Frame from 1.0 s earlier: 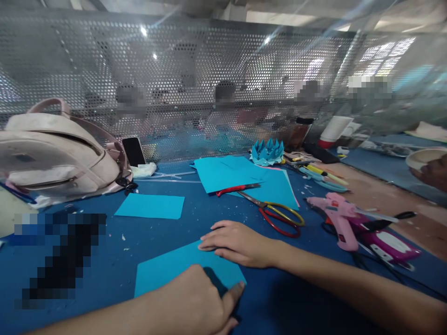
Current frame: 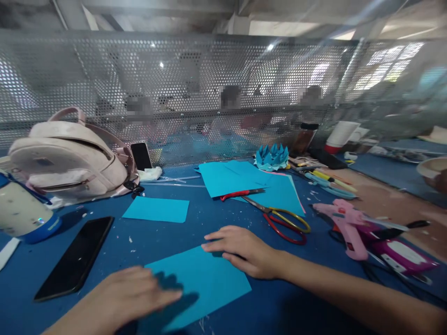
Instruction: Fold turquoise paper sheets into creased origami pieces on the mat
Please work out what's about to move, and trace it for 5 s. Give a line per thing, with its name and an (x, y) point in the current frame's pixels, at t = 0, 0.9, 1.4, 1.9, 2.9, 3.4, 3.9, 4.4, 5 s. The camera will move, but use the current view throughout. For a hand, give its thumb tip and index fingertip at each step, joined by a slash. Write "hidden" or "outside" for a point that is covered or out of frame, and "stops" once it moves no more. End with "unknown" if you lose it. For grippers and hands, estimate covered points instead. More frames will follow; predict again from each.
creased turquoise paper sheet: (196, 284) (198, 300) (180, 306) (170, 304) (223, 279) (211, 284) (201, 271) (194, 242) (199, 252)
right hand: (225, 256)/(204, 248) (236, 221)/(227, 216) (236, 224)/(227, 219) (236, 232)/(226, 235) (261, 212)/(229, 224) (240, 256)/(220, 230) unknown

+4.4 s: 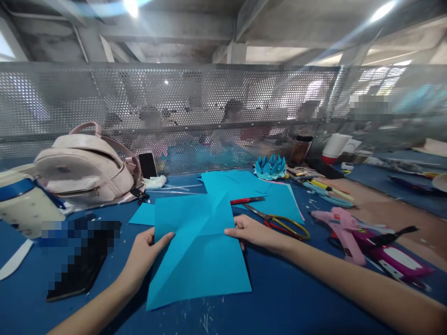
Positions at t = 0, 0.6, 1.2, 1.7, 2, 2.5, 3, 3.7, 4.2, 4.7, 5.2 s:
creased turquoise paper sheet: (198, 244) (202, 254) (214, 268) (210, 247) (206, 253) (205, 252) (205, 253) (206, 251) (205, 249) stops
left hand: (177, 233)/(176, 235) (179, 237)/(168, 251) (182, 244)/(185, 260) (169, 221)/(188, 226) (187, 236)/(183, 255) (186, 236)/(177, 258) (185, 236)/(178, 256) (183, 234)/(174, 255) (180, 231)/(168, 252) (178, 231)/(169, 252) (190, 243)/(189, 267)
right hand: (222, 234)/(232, 236) (227, 229)/(229, 240) (228, 236)/(216, 237) (222, 244)/(208, 232) (220, 255)/(207, 240) (220, 253)/(205, 241) (220, 254)/(204, 240) (219, 238)/(236, 253) (223, 232)/(237, 249) (221, 244)/(237, 254) (220, 240)/(236, 253)

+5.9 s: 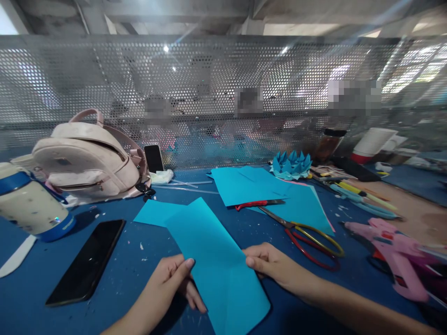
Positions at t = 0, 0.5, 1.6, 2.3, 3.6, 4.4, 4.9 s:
creased turquoise paper sheet: (219, 265) (220, 266) (217, 265) (221, 271) (226, 273) (228, 280) (227, 282)
left hand: (197, 255)/(194, 278) (205, 266)/(202, 277) (207, 272)/(192, 278) (205, 268)/(195, 270) (211, 280)/(200, 281) (214, 313)/(193, 304) (212, 321)/(190, 311)
right hand: (245, 260)/(249, 281) (250, 272)/(229, 276) (240, 264)/(242, 275) (238, 274)/(228, 271) (240, 259)/(250, 275) (242, 255)/(247, 273) (241, 252)/(246, 269)

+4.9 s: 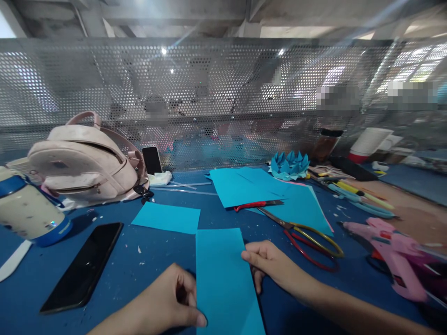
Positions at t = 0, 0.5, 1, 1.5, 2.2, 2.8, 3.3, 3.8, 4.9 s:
creased turquoise paper sheet: (226, 285) (225, 288) (223, 290) (223, 293) (223, 291) (222, 291) (222, 291) (216, 277) (212, 268)
left hand: (210, 325)/(188, 316) (212, 289)/(203, 311) (204, 277)/(191, 315) (209, 280)/(191, 328) (206, 286)/(184, 328) (206, 282)/(187, 329) (206, 282)/(188, 330) (193, 259)/(191, 295) (180, 248)/(177, 295)
right hand: (239, 255)/(245, 272) (238, 263)/(251, 285) (237, 269)/(250, 285) (236, 270)/(254, 282) (237, 266)/(247, 280) (237, 262)/(248, 263) (238, 254)/(248, 261) (236, 261)/(247, 279) (239, 257)/(257, 276)

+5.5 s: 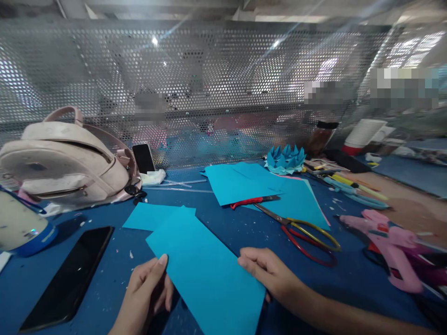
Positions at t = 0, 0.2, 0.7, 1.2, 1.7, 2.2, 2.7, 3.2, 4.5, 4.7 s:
creased turquoise paper sheet: (206, 274) (202, 270) (196, 266) (191, 259) (195, 260) (210, 284) outside outside outside (232, 320)
left hand: (172, 253)/(169, 302) (168, 250)/(166, 297) (164, 248)/(161, 290) (164, 247)/(160, 290) (162, 247)/(158, 287) (179, 263)/(178, 264) outside/(215, 281) outside (213, 262)/(210, 252) (214, 256)/(208, 252)
right hand: (235, 258)/(250, 277) (232, 263)/(244, 273) (232, 266)/(254, 280) (232, 263)/(239, 271) (240, 271)/(252, 281) (247, 297)/(274, 292) (276, 312)/(229, 265) unknown

